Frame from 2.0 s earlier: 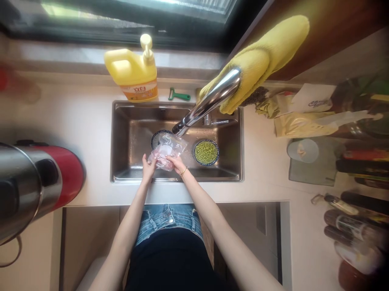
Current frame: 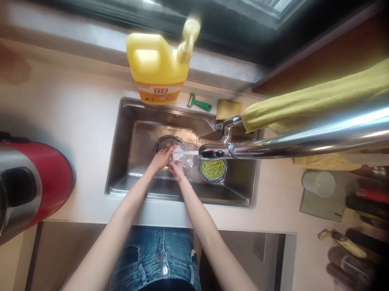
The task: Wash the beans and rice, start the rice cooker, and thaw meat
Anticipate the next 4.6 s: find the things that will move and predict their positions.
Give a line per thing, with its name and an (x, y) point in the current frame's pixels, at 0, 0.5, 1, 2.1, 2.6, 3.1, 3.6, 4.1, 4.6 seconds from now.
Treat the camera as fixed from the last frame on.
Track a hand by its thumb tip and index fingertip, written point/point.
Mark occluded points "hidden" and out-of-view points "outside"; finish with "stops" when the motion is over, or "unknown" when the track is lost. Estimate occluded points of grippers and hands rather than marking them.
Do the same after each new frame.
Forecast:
clear plastic meat bag: (181, 157) (172, 152) (169, 157) (160, 152) (157, 144) (156, 144) (149, 147) (144, 152) (144, 152)
raw meat pieces: (173, 155) (171, 150) (172, 151) (167, 149) (167, 149) (166, 150) (160, 156) (164, 158) (165, 158)
blue patterned bowl: (167, 147) (167, 147) (167, 147) (167, 147) (167, 147) (165, 152) (163, 156) stops
left hand: (167, 158)/(172, 148) (167, 151)/(165, 141) (170, 149)/(170, 140) (158, 146)/(156, 137) (160, 141)/(163, 133) (159, 141)/(157, 133) (159, 149)/(159, 140) (163, 163)/(166, 151) (160, 160)/(161, 145)
right hand: (169, 160)/(170, 159) (171, 160)/(175, 149) (171, 160)/(176, 156) (165, 157)/(166, 155) unknown

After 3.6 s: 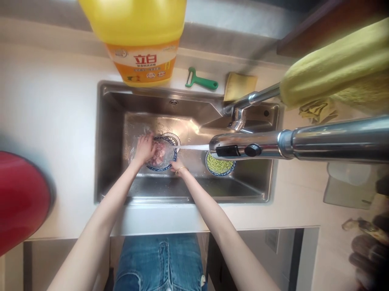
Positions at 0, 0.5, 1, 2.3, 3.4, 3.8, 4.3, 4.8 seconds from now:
clear plastic meat bag: (137, 146) (129, 154) stops
left hand: (156, 145)/(154, 134) (162, 160)/(164, 146) (158, 158)/(157, 140) (163, 163)/(165, 157) (151, 171)/(149, 162) (152, 171)/(151, 163) stops
right hand: (170, 161)/(170, 157) (171, 148)/(168, 147) (169, 144)/(167, 144) (170, 146)/(168, 144) (168, 141)/(161, 140) (161, 164)/(159, 144) (160, 167)/(161, 143) (155, 165)/(155, 145)

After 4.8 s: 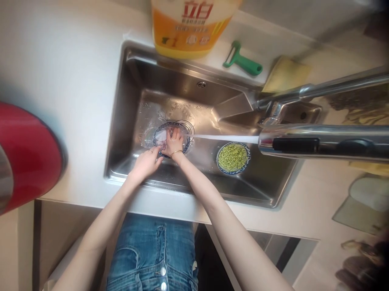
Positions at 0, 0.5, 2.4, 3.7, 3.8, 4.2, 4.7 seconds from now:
raw meat pieces: (171, 140) (170, 141) (172, 138) (187, 155) (187, 155) hidden hidden
blue patterned bowl: (171, 140) (171, 140) (171, 139) (183, 153) (183, 153) hidden hidden
left hand: (161, 158)/(160, 149) (162, 160)/(161, 151) (175, 142)/(162, 123) (178, 183)/(178, 164) (185, 191)/(184, 169) (241, 280)/(242, 249) outside

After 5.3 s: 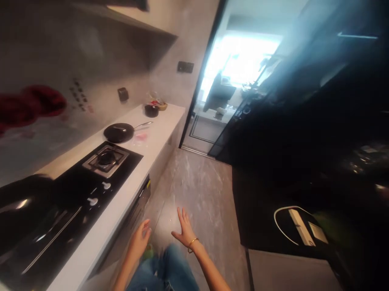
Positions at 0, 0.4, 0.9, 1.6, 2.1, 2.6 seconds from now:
left hand: (151, 229)/(150, 221) (188, 160)/(186, 160) (197, 123)/(194, 126) (218, 98)/(218, 99) (209, 91)/(209, 92) (203, 92)/(203, 92)
right hand: (176, 232)/(176, 213) (203, 188)/(206, 181) (206, 134)/(205, 130) (225, 110)/(224, 114) (217, 90)/(215, 92) unknown

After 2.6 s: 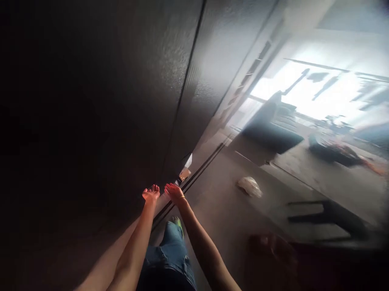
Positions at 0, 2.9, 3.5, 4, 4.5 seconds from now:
plastic bag of dried chilies: hidden (261, 73) (261, 73) (261, 73) (219, 81)
left hand: (148, 189)/(149, 185) (196, 181)/(190, 175) (193, 175)/(185, 169) (194, 167)/(187, 163) (198, 155)/(194, 151)

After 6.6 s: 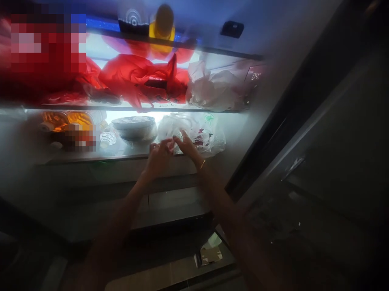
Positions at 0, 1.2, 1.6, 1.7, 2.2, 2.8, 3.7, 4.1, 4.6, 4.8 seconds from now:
red chili pepper: (170, 146) (175, 148) (177, 140) (181, 144) (208, 166) (211, 186) (201, 177) (205, 174) (222, 160) (215, 151)
thin plastic bag of fresh peppers: (173, 132) (173, 134) (171, 138) (170, 143) (173, 142) (182, 138) (176, 137) (174, 135) (175, 133) (178, 133)
left hand: (172, 151)/(172, 144) (174, 156)/(172, 142) (172, 160)/(162, 139) (172, 159)/(161, 138) (175, 162)/(160, 141) (173, 153)/(172, 149) (173, 160)/(172, 151) (174, 156)/(175, 143) (173, 146)/(172, 130) (175, 158)/(182, 148)
right hand: (174, 138)/(173, 132) (176, 152)/(175, 151) (177, 132)/(172, 143) unknown

